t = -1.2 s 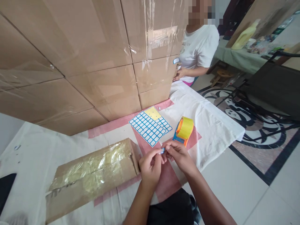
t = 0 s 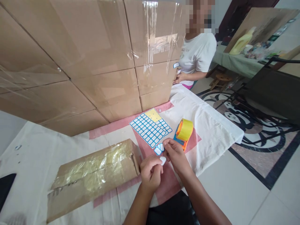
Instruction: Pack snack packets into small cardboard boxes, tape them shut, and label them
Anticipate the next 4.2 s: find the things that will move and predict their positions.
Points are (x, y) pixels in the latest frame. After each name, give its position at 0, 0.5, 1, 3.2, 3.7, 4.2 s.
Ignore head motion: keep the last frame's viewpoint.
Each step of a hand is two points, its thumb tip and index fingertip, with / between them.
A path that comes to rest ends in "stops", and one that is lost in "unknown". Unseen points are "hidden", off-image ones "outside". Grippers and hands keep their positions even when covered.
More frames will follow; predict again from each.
cardboard box sealed with yellowish tape: (94, 178) (94, 178) (94, 178) (105, 169) (111, 171) (245, 115)
small strip of blue-bordered labels: (159, 149) (154, 130) stops
single small white label: (163, 161) (167, 164) (167, 165) hidden hidden hidden
left hand: (159, 161)/(163, 165) (162, 165)/(168, 169) (161, 166)/(166, 168) (63, 175)/(64, 177) unknown
right hand: (163, 140)/(164, 146) (157, 132)/(157, 130) (160, 132)/(161, 130) (139, 154)/(141, 163) (135, 186)/(133, 158) (227, 150)/(229, 131)

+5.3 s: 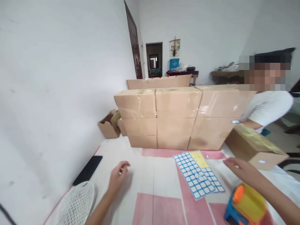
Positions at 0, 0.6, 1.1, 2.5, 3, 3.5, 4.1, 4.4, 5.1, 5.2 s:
small cardboard box with a torn corrugated flap: (111, 125) (112, 121) (113, 122) (131, 200) (158, 216) (158, 224) outside outside (167, 222) (169, 221)
white snack packets: hidden (122, 115) (122, 115) (177, 181) (176, 185) (155, 207) outside outside hidden hidden
left hand: (126, 165)/(129, 165) (114, 124)/(111, 121) (116, 127)/(114, 125) outside/(124, 218) outside/(136, 218) outside outside unknown
right hand: (224, 160)/(223, 164) (112, 132)/(114, 124) (110, 128)/(113, 125) (189, 188)/(187, 179) (207, 190)/(212, 172) (172, 201)/(169, 205) (201, 218)/(190, 209) (218, 217)/(211, 195) (194, 216)/(192, 190) (196, 221)/(196, 194)

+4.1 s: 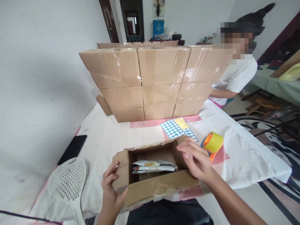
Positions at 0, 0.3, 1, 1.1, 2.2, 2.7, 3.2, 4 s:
small cardboard box with a torn corrugated flap: (155, 174) (153, 169) (158, 166) (160, 165) hidden hidden (152, 151) (156, 172)
orange and blue tape dispenser with yellow tape: (212, 146) (212, 146) (212, 146) (212, 146) (209, 149) (209, 150) (209, 151) (212, 161)
right hand: (184, 154)/(176, 150) (195, 152)/(191, 140) (177, 157)/(177, 141) (179, 159)/(179, 143) (210, 150)/(209, 148) (209, 152)/(209, 150) (210, 151)/(209, 150) (218, 159)/(211, 152)

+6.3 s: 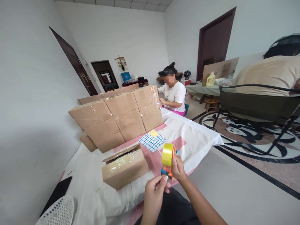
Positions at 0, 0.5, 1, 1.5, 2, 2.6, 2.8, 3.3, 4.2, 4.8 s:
orange and blue tape dispenser with yellow tape: (168, 161) (165, 149) (166, 158) (163, 166) (161, 168) (162, 168) (162, 170) stops
piece of clear tape: (166, 178) (163, 180) (164, 194) (162, 194) (160, 193) (161, 194) (160, 197) (160, 197) (164, 196) hidden
left hand: (168, 174)/(170, 183) (162, 182)/(164, 193) (162, 189)/(163, 204) (161, 189)/(158, 206) (160, 189)/(157, 205) (165, 192)/(158, 205) (163, 191)/(158, 206) (163, 192)/(159, 207) (159, 191)/(160, 207) (158, 189)/(160, 200)
right hand: (173, 157)/(168, 163) (170, 142)/(168, 150) (174, 151)/(170, 159) (173, 152)/(170, 161) (168, 155)/(167, 161) (169, 155)/(167, 161) (169, 156)/(165, 162) (169, 156)/(165, 163) (168, 156)/(168, 163) (167, 158)/(167, 164)

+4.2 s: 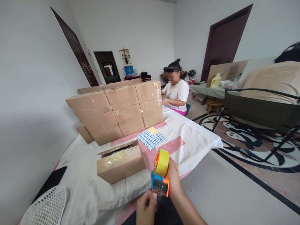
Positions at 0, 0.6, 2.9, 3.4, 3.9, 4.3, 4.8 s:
orange and blue tape dispenser with yellow tape: (161, 173) (159, 173) (168, 141) (166, 139) stops
piece of clear tape: (158, 198) hidden hidden (125, 177) (124, 149) (130, 146) hidden
left hand: (154, 192)/(153, 207) (153, 190)/(154, 200) (114, 181)/(115, 175) (121, 184)/(122, 176) (115, 159)/(118, 147) (129, 169)/(129, 155) (124, 166)/(126, 157)
right hand: (167, 157)/(165, 163) (165, 158)/(165, 165) (170, 138)/(175, 137) (130, 175)/(129, 177) (130, 153)/(131, 154) (131, 148)/(131, 147) (152, 131)/(153, 129)

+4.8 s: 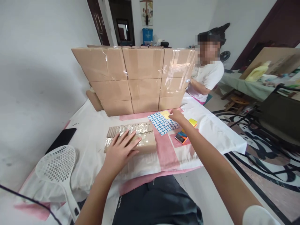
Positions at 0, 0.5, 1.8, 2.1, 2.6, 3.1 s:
small strip of blue-bordered labels: (168, 124) (164, 124) (165, 144) (167, 148) (167, 152) (166, 152)
left hand: (136, 148)/(139, 138) (137, 144)/(140, 135) (164, 144)/(163, 148) (166, 146)/(164, 153) (166, 149)/(165, 157) (165, 148)/(165, 156)
right hand: (168, 115)/(169, 113) (159, 118)/(160, 115) (171, 145)/(170, 145) (171, 148)/(169, 148) (173, 151)/(170, 152) (174, 158)/(170, 155)

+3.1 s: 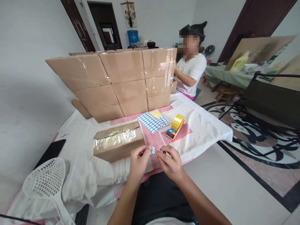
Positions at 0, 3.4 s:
small cardboard box with a torn corrugated flap: (119, 142) (194, 98)
left hand: (151, 147)/(153, 154) (174, 84)/(174, 88)
right hand: (160, 155)/(154, 153) (206, 113)/(212, 103)

